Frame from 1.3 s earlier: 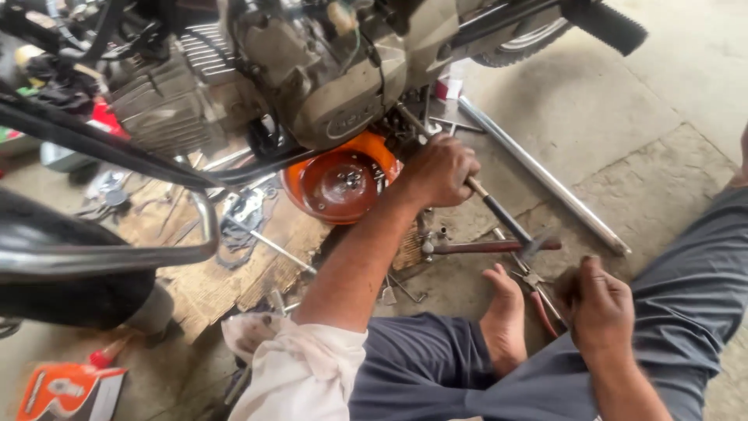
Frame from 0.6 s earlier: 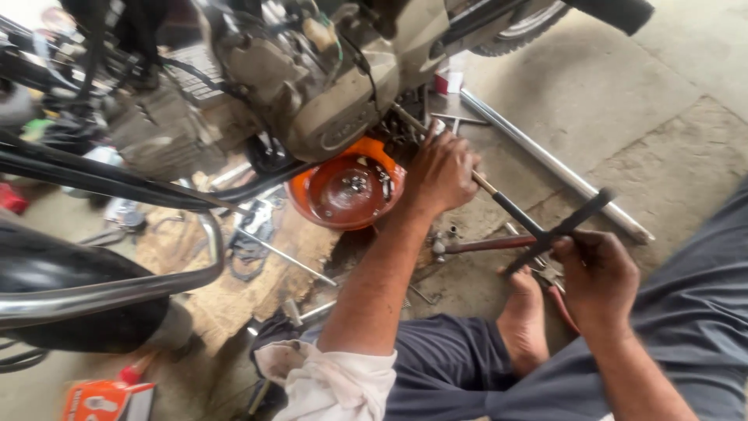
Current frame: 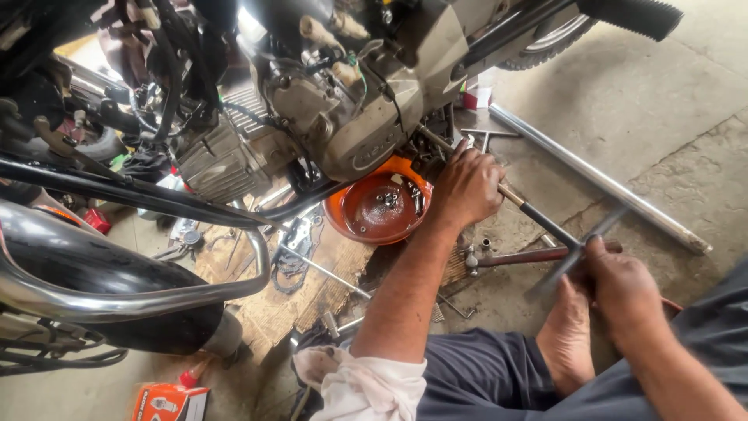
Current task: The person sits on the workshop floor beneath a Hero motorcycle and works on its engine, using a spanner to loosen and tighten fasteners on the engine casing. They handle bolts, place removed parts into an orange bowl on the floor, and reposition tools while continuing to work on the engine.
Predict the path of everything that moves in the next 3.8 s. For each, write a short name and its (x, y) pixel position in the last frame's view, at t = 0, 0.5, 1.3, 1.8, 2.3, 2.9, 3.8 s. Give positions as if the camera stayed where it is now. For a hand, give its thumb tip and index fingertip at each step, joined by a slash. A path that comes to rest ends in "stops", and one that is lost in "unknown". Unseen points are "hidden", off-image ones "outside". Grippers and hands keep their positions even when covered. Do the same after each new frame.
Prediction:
T-handle socket wrench: (524, 206) (527, 204) (504, 217) (506, 215) (506, 211) (517, 205) (531, 194)
left hand: (489, 180)/(496, 180) (491, 175)/(494, 173) (511, 198)/(489, 189) (509, 196)/(480, 205) (507, 189)/(484, 198) (515, 186)/(495, 184) (525, 173)/(507, 163)
right hand: (595, 247)/(575, 270) (579, 268)/(591, 244) (523, 250)/(522, 216) (538, 236)/(540, 215) (575, 265)/(554, 289) (591, 252)/(568, 270) (588, 228)/(589, 238)

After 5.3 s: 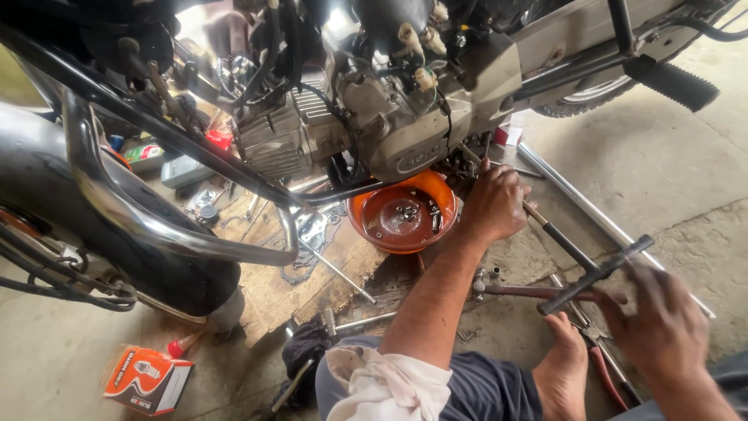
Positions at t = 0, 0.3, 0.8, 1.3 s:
left hand: (520, 200)/(525, 190) (532, 202)/(524, 188) (535, 202)/(526, 189) (544, 209)/(529, 191)
right hand: (611, 285)/(634, 265) (632, 281)/(618, 284) (568, 268)/(570, 250) (556, 248)/(548, 249)

